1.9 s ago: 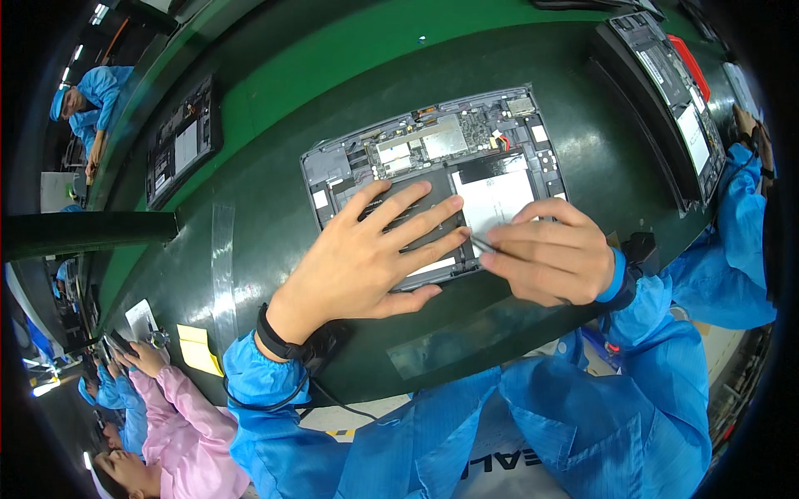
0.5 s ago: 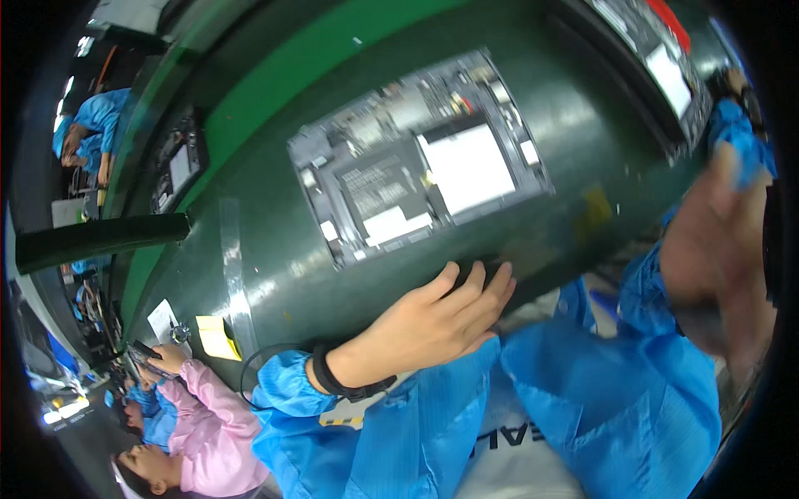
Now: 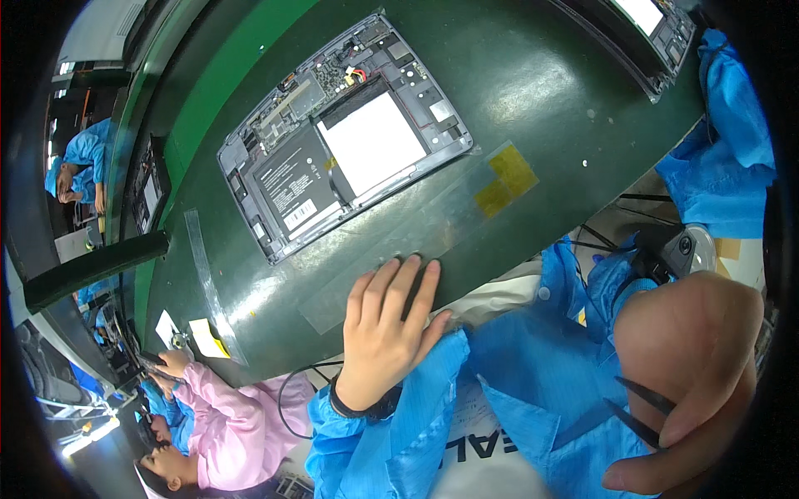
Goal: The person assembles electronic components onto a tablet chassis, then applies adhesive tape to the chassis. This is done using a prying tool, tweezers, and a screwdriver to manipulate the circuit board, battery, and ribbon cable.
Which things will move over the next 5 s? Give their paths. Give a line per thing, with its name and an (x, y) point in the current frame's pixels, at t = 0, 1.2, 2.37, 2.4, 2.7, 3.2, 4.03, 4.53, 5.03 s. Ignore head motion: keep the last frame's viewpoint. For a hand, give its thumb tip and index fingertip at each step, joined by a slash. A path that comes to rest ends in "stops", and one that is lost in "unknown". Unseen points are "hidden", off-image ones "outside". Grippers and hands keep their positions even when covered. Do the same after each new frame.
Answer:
open tablet chassis with battery: (340, 141) (340, 141) (340, 141) (340, 141) (340, 141) (340, 141) (282, 125) (168, 108) (168, 108)
black tweezers: (649, 414) (560, 173) (361, 2) outside (337, 18) (330, 27) outside (363, 5) (380, 3)
small yellow tape piece: hidden (507, 189) (366, 61) (366, 61) (374, 73) (379, 78) hidden hidden hidden
left hand: (435, 312)/(434, 265) (517, 262)/(504, 208) (383, 120)/(345, 69) (384, 122)/(348, 72) (394, 136)/(387, 88) (400, 134)/(385, 81) (193, 173)/(189, 157) (229, 10)/(243, 29) (202, 22)/(217, 18)
right hand: (670, 470)/(640, 482) (527, 189)/(527, 169) (352, 4)/outside (353, 1)/outside (332, 24)/(330, 4) (331, 39)/(327, 16) (364, 5)/outside (358, 13)/(361, 1) (373, 2)/outside

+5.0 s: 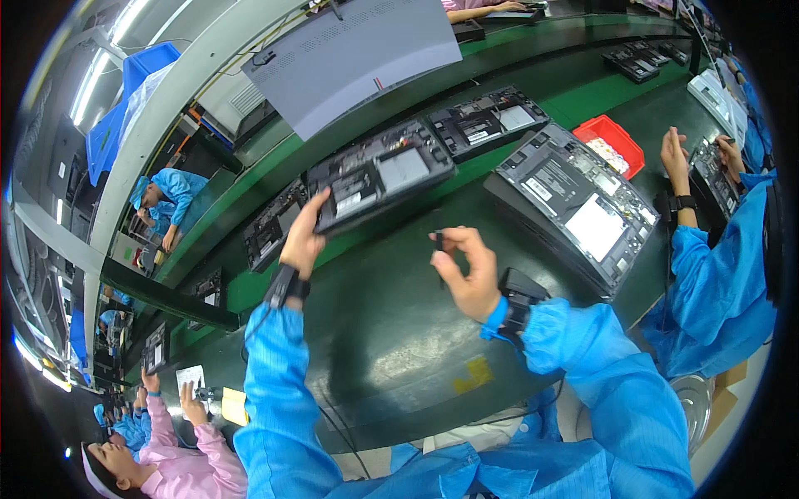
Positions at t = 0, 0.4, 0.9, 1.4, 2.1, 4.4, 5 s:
open tablet chassis with battery: (378, 175) (396, 314) (399, 320) stops
black tweezers: (439, 253) (437, 259) (437, 278) (425, 291) (422, 296) (445, 277) (428, 271)
left hand: (327, 192)/(337, 192) (339, 332)/(342, 331) (409, 339)/(405, 318) (412, 344)/(404, 319) (411, 343)/(403, 319) (410, 339)/(402, 318) (409, 335)/(403, 314)
right hand: (435, 253)/(438, 235) (430, 268)/(435, 256) (442, 281)/(433, 270) (432, 296)/(425, 284) (431, 301)/(423, 288) (422, 293)/(436, 294) (415, 295)/(414, 262)

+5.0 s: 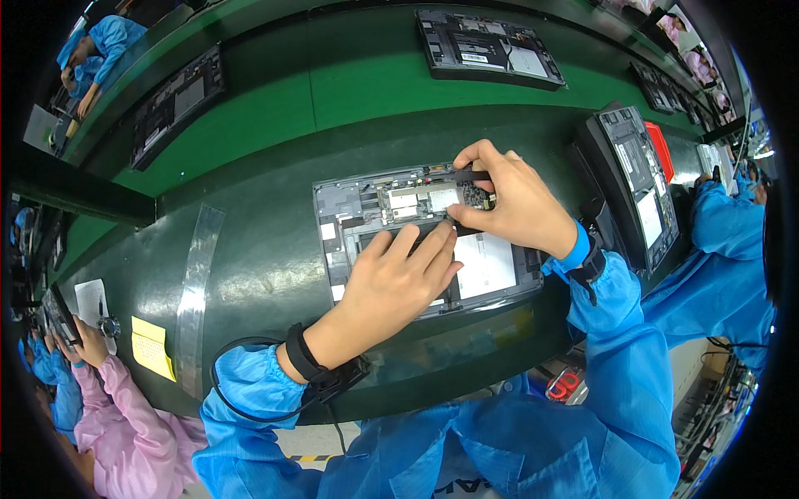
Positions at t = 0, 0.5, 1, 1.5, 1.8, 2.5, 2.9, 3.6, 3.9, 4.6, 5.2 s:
black tweezers: (484, 186) (482, 241) (476, 248) (535, 389) (553, 331) (591, 295) (518, 257) (565, 276) (557, 330) (616, 285) (510, 136)
small yellow tape piece: hidden hidden hidden hidden (511, 331) (523, 280) (458, 260) (447, 263) (447, 263) (447, 263) hidden
small yellow tape piece: hidden hidden hidden hidden hidden hidden hidden hidden (513, 333) (553, 280) (487, 186)
left hand: (445, 266)/(448, 236) (445, 263)/(449, 236) (451, 264)/(457, 238) (475, 393)/(487, 382) (478, 381)/(496, 341) (462, 376)/(493, 338) (417, 324)/(443, 279) (441, 330)/(450, 295) (471, 387)/(498, 343) (483, 385)/(505, 338) (480, 257)/(498, 224)
right hand: (457, 212)/(464, 168) (482, 228)/(465, 214) (487, 240)/(465, 214) (500, 403)/(507, 381) (531, 339)/(538, 325) (550, 304)/(563, 276) (500, 270)/(502, 252) (551, 280)/(550, 269) (539, 337)/(541, 325) (604, 292)/(608, 269) (511, 134)/(508, 111)

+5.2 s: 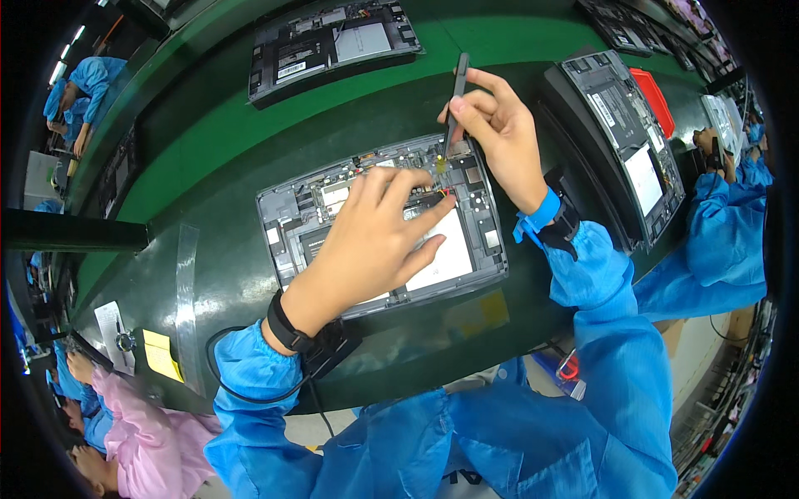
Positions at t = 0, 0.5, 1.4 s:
open tablet chassis with battery: (385, 227) (385, 227) (360, 108)
black tweezers: (454, 106) (436, 119) (507, 133)
small yellow tape piece: (441, 165) (442, 185) hidden
left hand: (435, 243)/(450, 206) (436, 243)/(451, 207) (231, 120)/(242, 108)
right hand: (450, 104)/(451, 79) (431, 130)/(435, 102) (495, 150)/(510, 117)

